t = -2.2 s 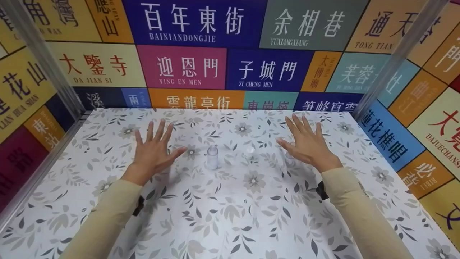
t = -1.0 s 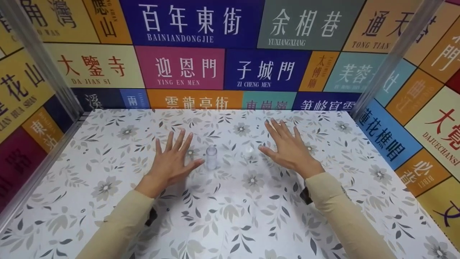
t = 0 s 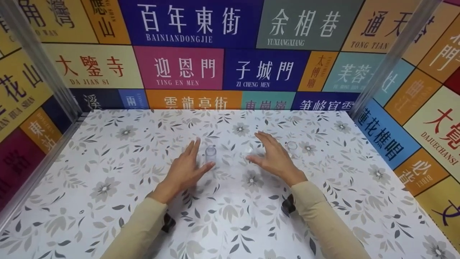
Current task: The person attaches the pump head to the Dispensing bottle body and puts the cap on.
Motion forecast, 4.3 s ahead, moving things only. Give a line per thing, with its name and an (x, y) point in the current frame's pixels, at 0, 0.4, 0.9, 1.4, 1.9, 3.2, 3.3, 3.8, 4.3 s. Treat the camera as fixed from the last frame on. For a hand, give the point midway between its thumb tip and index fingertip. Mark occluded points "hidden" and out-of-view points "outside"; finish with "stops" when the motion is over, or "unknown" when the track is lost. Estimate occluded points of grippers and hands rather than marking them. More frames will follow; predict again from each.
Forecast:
left hand: (211, 147) (214, 151) (218, 153) (219, 154) stops

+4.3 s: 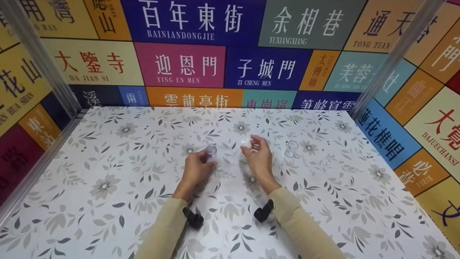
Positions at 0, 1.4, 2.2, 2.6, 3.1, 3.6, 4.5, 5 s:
white pump head: (247, 142) (238, 141) (228, 140) (224, 140) (222, 138) (216, 138) (212, 139) (211, 141)
right hand: (250, 139) (237, 135) (230, 136) (226, 134) (226, 135) (220, 134) (215, 135) (215, 138)

